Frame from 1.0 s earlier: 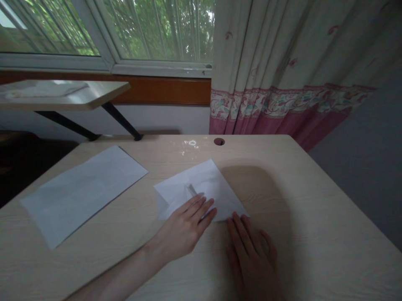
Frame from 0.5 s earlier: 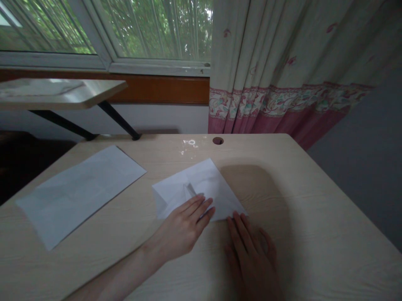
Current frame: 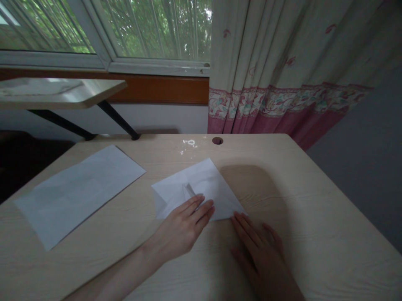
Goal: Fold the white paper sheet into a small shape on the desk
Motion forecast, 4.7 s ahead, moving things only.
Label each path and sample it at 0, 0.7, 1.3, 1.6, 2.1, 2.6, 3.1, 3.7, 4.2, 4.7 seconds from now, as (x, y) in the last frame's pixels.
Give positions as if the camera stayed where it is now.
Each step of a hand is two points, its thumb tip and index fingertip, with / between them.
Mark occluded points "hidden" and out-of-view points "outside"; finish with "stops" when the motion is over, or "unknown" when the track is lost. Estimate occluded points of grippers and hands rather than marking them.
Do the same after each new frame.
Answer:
left hand: (205, 223)/(214, 211) (206, 222)/(215, 212) (206, 223)/(215, 212) (205, 221)/(215, 211) (206, 221)/(214, 211) (209, 222)/(214, 213) (204, 230)/(214, 213) (197, 232)/(214, 213) stops
right hand: (235, 248)/(232, 221) (259, 243)/(247, 225) (238, 247)/(231, 225) (238, 246)/(232, 224) (237, 244)/(229, 224) (227, 235)/(219, 217) (218, 239)/(214, 220) (210, 239)/(212, 219) (214, 235)/(210, 219) (221, 233)/(214, 217)

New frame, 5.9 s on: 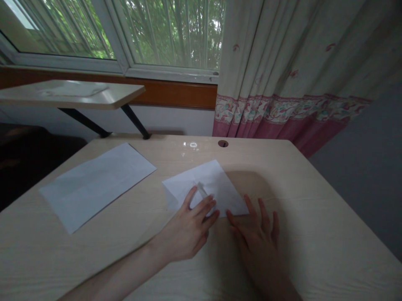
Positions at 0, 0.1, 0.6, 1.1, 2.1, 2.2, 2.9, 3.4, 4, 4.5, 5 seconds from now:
white square paper sheet: (206, 191) (206, 192) (206, 192) (206, 191) (206, 191) (206, 191) (224, 197) stops
left hand: (212, 234)/(220, 214) (213, 234)/(220, 214) (213, 233)/(221, 214) (213, 232)/(221, 214) (213, 230)/(220, 213) (213, 230)/(220, 214) (212, 216)/(212, 213) (214, 217)/(212, 207) (206, 207)/(211, 205) stops
right hand: (238, 226)/(227, 213) (239, 226)/(229, 213) (251, 228)/(242, 214) (266, 228)/(256, 213) (232, 237)/(225, 218) (233, 240)/(226, 221) (235, 239)/(222, 235) (217, 237)/(225, 233) (214, 221)/(221, 223) (215, 218)/(215, 221) (223, 231)/(225, 238)

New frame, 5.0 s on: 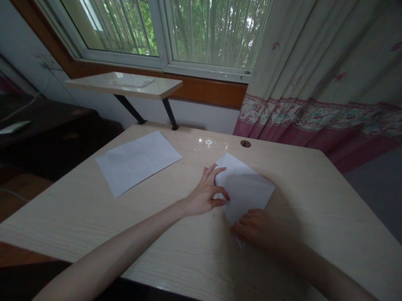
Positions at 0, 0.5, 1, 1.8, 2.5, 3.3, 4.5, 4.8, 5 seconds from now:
white square paper sheet: (242, 192) (242, 192) (242, 194) (241, 195) (242, 195) (237, 196) (236, 194) (236, 198) (238, 203)
left hand: (224, 203)/(228, 200) (224, 203)/(228, 199) (225, 202)/(234, 189) (225, 201)/(231, 171) (219, 193)/(215, 161) (224, 213)/(226, 202) (216, 207)/(226, 198) (218, 212)/(229, 199) (218, 221)/(231, 205)
right hand: (239, 227)/(240, 233) (242, 247)/(249, 255) (246, 237)/(253, 249) (248, 204)/(240, 192) (248, 204)/(239, 193) (252, 202)/(242, 195) (252, 201)/(244, 194) (256, 212)/(244, 200) (269, 221)/(249, 205)

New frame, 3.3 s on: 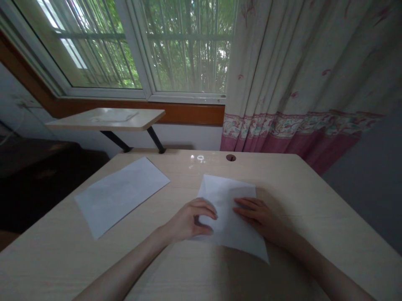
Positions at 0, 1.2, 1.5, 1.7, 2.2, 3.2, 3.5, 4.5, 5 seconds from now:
left hand: (215, 235)/(217, 222) (207, 229)/(216, 217) (209, 235)/(219, 218) (210, 245)/(221, 225) (210, 221)/(207, 210) (220, 230)/(228, 218) (219, 230)/(228, 215) (222, 227)/(225, 205) (218, 230)/(224, 208)
right hand: (243, 216)/(233, 210) (243, 216)/(234, 210) (247, 227)/(235, 216) (258, 235)/(239, 221) (264, 200)/(262, 211) (247, 214)/(241, 196) (241, 221)/(229, 207) (236, 225)/(228, 208) (241, 221)/(231, 206)

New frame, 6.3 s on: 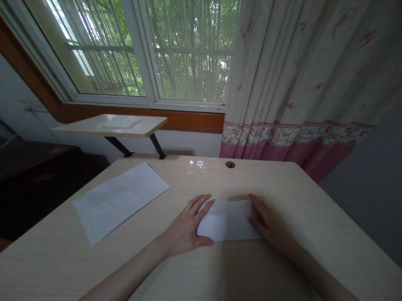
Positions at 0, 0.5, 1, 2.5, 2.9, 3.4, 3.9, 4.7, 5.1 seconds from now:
white square paper sheet: (225, 221) (225, 219) (227, 222) (231, 237) (225, 235) (224, 229) (223, 229) (225, 224) (226, 213)
left hand: (214, 244)/(216, 201) (212, 227)/(210, 195) (187, 194)/(199, 186) (217, 245)/(227, 241) (211, 234)/(224, 225) (213, 243)/(221, 221) (214, 273)/(227, 232) (195, 261)/(199, 262) (200, 223)/(201, 225)
right hand: (250, 216)/(250, 195) (260, 208)/(260, 189) (271, 202)/(267, 192) (248, 226)/(239, 223) (250, 233)/(242, 235) (248, 243)/(238, 241) (249, 240)/(234, 230) (249, 235)/(238, 230) (275, 227)/(247, 225)

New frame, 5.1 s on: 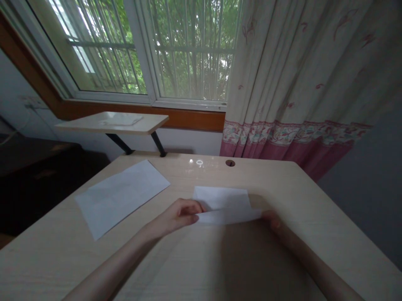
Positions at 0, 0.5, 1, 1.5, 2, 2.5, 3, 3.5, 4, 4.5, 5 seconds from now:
left hand: (201, 218)/(201, 220) (204, 220)/(204, 196) (204, 209)/(197, 190) (203, 215)/(206, 200) (216, 226)/(222, 210) (217, 230)/(225, 216) (221, 233)/(224, 213) (221, 232)/(224, 212) (214, 230)/(222, 213) (202, 240)/(213, 210) (200, 242)/(212, 205)
right hand: (273, 223)/(246, 221) (254, 211)/(247, 208) (255, 211)/(248, 205) (258, 210)/(268, 192) (238, 225)/(230, 206) (236, 226)/(227, 209) (234, 230)/(228, 209) (231, 230)/(228, 209) (239, 225)/(229, 210) (247, 228)/(237, 209) (247, 226)/(246, 196)

